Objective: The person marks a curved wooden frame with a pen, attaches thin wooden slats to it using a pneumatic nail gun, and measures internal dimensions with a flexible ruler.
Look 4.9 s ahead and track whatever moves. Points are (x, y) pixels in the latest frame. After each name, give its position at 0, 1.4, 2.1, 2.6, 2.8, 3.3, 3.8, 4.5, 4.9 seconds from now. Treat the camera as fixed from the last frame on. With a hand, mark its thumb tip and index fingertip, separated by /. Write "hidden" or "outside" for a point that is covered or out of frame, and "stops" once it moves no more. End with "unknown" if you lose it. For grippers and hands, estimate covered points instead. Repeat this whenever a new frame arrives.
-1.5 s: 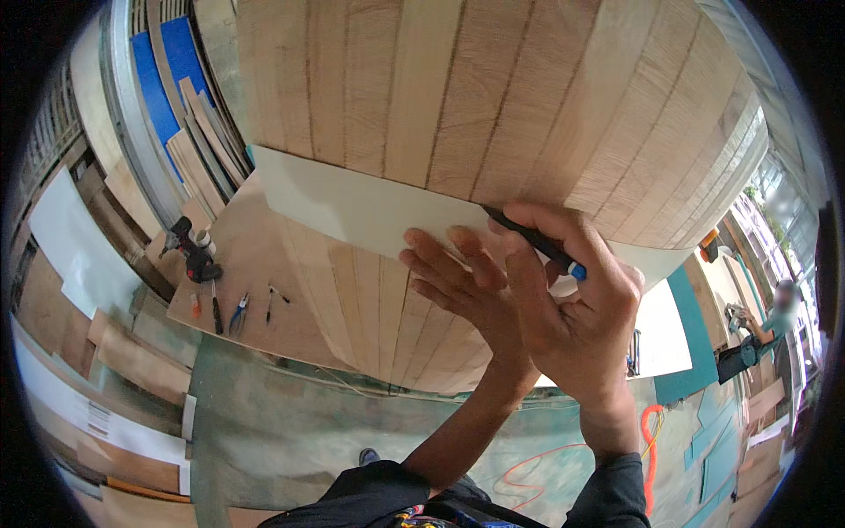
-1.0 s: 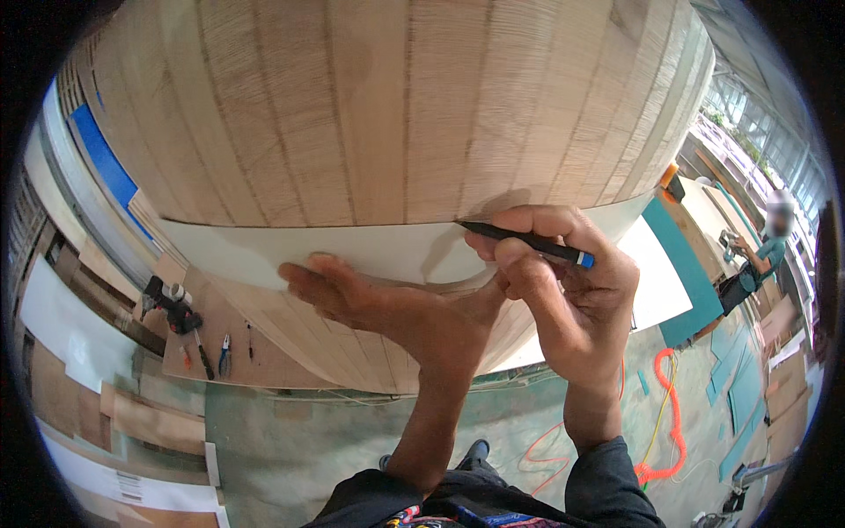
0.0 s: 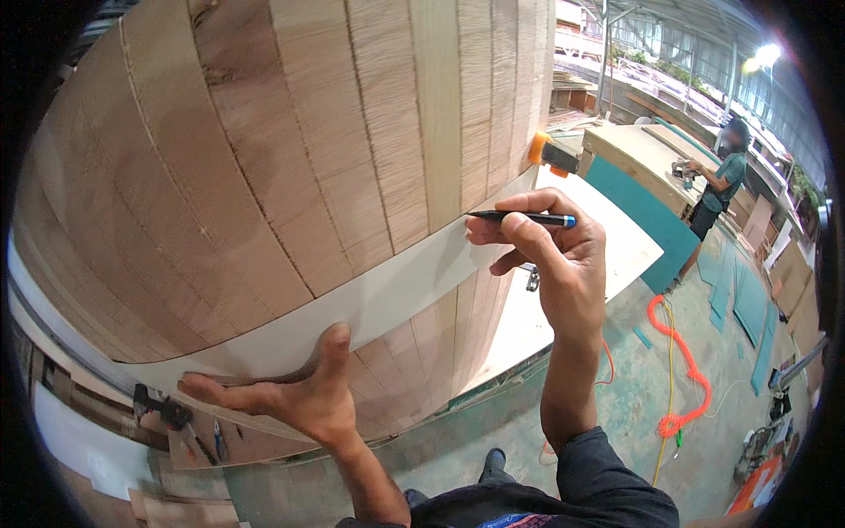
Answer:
black pen with blue end: (523, 218) (508, 240) (507, 235) (512, 229) (531, 254) (586, 356) (638, 409) (617, 375) (622, 323)
flexible white strip: (376, 298) (356, 271) (390, 267) (394, 278) (405, 293) (480, 380) (576, 377) (532, 272) (514, 263)
left hand: (337, 325)/(186, 375) (292, 310)/(182, 366) (288, 317)/(188, 354) (295, 336)/(217, 323) (298, 343)/(238, 330) (392, 394)/(367, 373) (551, 408)/(535, 413) (522, 249)/(518, 260) (508, 242)/(502, 249)
right hand: (514, 213)/(503, 206) (491, 228)/(511, 222) (518, 224)/(497, 234) (523, 219)/(502, 236) (553, 249)/(523, 255) (598, 345)/(572, 353) (645, 401)/(633, 408) (621, 372)/(614, 372) (622, 321)/(617, 320)

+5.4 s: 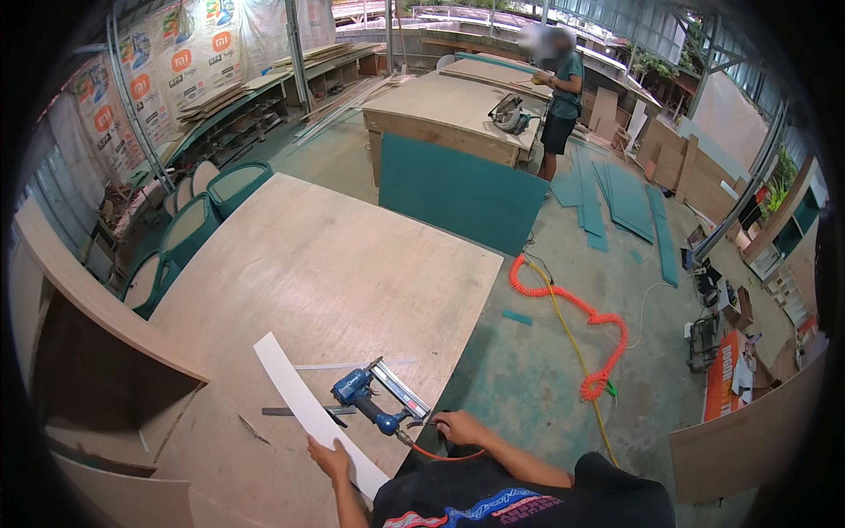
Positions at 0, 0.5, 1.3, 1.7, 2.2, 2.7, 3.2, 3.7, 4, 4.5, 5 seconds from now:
flexible white strip: (314, 417) (311, 410) (306, 408) (309, 408) (310, 412) (306, 409) (313, 409) (321, 398) (323, 407) stops
left hand: (337, 441)/(307, 435) (356, 441)/(321, 437) (355, 440)/(323, 435) (355, 441)/(321, 437) (354, 443)/(321, 438) (355, 442)/(321, 437) (357, 440)/(323, 436) (360, 421)/(331, 419) (317, 434)/(304, 431) (252, 433)/(246, 427) (250, 429)/(243, 432)
right hand: (440, 425)/(435, 421) (460, 397)/(459, 396) (512, 452)/(520, 453) (520, 444)/(519, 450) (515, 442)/(513, 447) (507, 440)/(506, 444) (508, 439)/(508, 445) (523, 433)/(522, 436) (514, 415)/(512, 416) (521, 443)/(520, 447) (519, 450)/(513, 452)

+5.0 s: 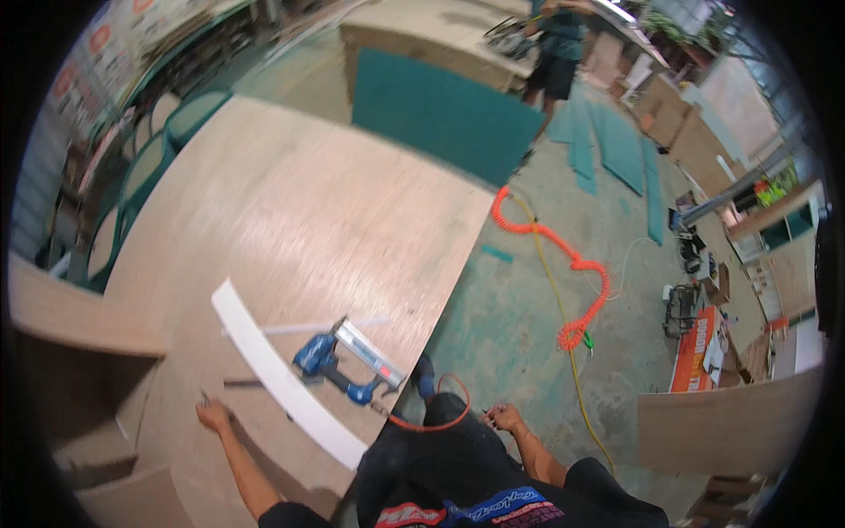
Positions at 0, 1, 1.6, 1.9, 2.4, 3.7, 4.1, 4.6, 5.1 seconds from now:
black pen with blue end: (490, 417) (495, 429) (501, 402) (478, 328) (428, 301) stops
flexible white strip: (280, 380) (280, 380) (280, 380) (276, 387) (278, 389) (369, 231) (358, 210) (372, 235) (372, 235)
left hand: (212, 400)/(206, 404) (216, 405)/(211, 407) (222, 410)/(216, 414) (296, 413)/(278, 414) (296, 422)/(284, 419) (394, 358)/(395, 351) (345, 418)/(346, 416) (397, 436)/(385, 438) (375, 469)/(361, 467)
right hand: (494, 414)/(487, 416) (495, 428)/(490, 430) (502, 396)/(498, 401) (476, 330)/(475, 326) (427, 303)/(428, 298) (439, 294)/(439, 285) (426, 261)/(425, 259) (402, 351)/(400, 344) (346, 377)/(344, 340)

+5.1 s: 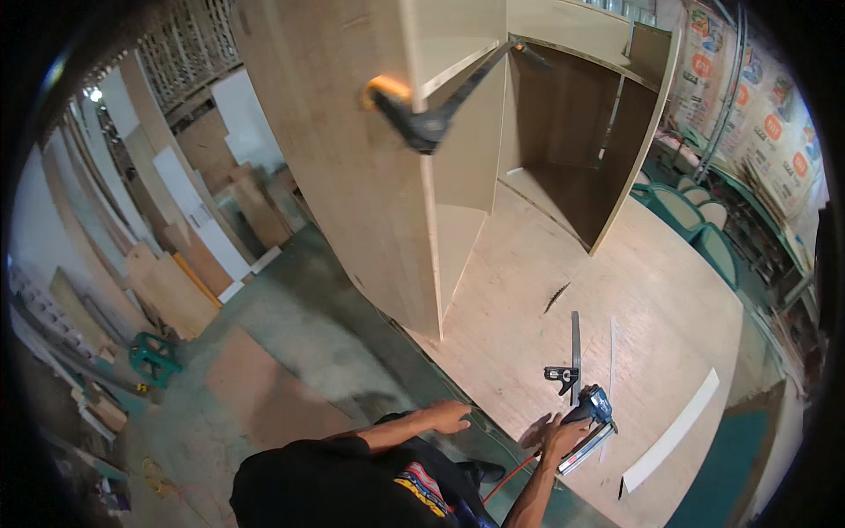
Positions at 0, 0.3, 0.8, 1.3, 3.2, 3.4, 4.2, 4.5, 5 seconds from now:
blue pneumatic nail gun: (588, 422) (600, 421) (451, 360) (316, 340) (389, 234) (387, 231) (364, 221) (364, 221) (336, 207)
left hand: (467, 423)/(466, 410) (428, 398)/(433, 386) (347, 362)/(350, 359) (318, 365)/(344, 320) (393, 282)/(405, 229) (391, 284)/(403, 232) (376, 279)/(391, 229) (378, 277)/(394, 231) (361, 270)/(375, 224)
right hand: (560, 418)/(592, 420) (581, 422)/(612, 421) (432, 404)/(448, 392) (302, 336)/(311, 338) (337, 209)/(363, 208) (336, 209)/(360, 205) (319, 202)/(344, 198) (313, 200)/(337, 202) (292, 191)/(311, 186)

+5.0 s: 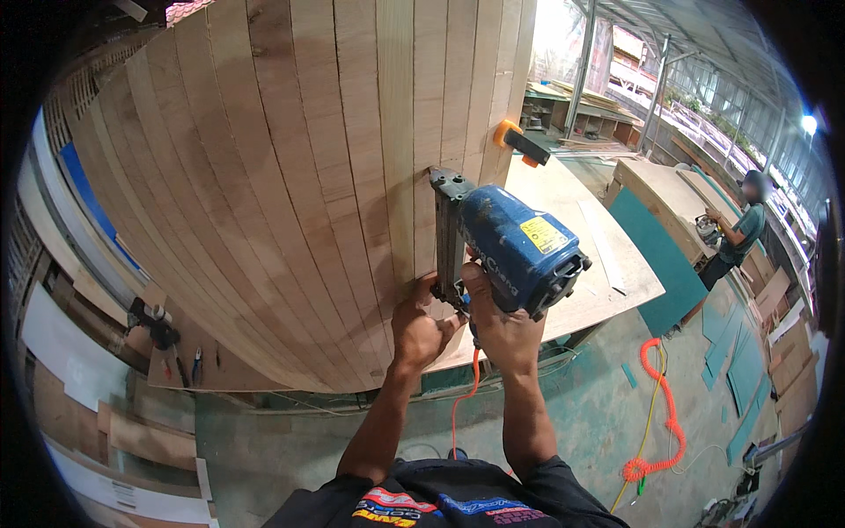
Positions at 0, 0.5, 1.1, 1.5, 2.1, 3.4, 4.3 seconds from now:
blue pneumatic nail gun: (503, 248) (507, 246) (482, 254) (489, 252) (467, 259) (483, 264) (462, 275)
left hand: (465, 314)/(444, 273) (455, 318)/(433, 276) (443, 324)/(419, 281) (445, 323)/(420, 280) (433, 327)/(409, 285) (429, 327)/(409, 287) (413, 333)/(393, 292)
right hand: (472, 265)/(478, 248) (470, 265)/(472, 250) (440, 280)/(446, 258) (444, 275)/(450, 259) (416, 290)/(425, 268) (426, 287)/(432, 285) (396, 304)/(406, 296)

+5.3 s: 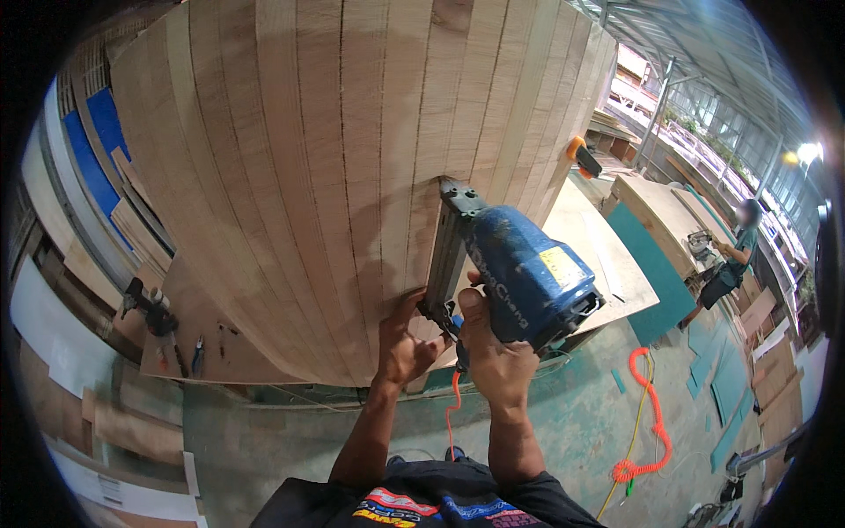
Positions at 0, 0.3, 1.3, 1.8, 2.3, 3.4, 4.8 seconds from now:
blue pneumatic nail gun: (508, 271) (507, 271) (492, 278) (488, 279) (480, 278) (469, 275) (456, 296)
left hand: (455, 333)/(433, 291) (449, 334)/(431, 294) (431, 337)/(416, 296) (423, 339)/(406, 294) (425, 340)/(409, 295) (409, 338)/(390, 297) (400, 348)/(388, 305)
right hand: (465, 299)/(472, 279) (465, 300)/(471, 279) (437, 308)/(447, 284) (430, 306)/(440, 287) (423, 312)/(433, 296) (408, 300)/(420, 293) (380, 307)/(400, 291)

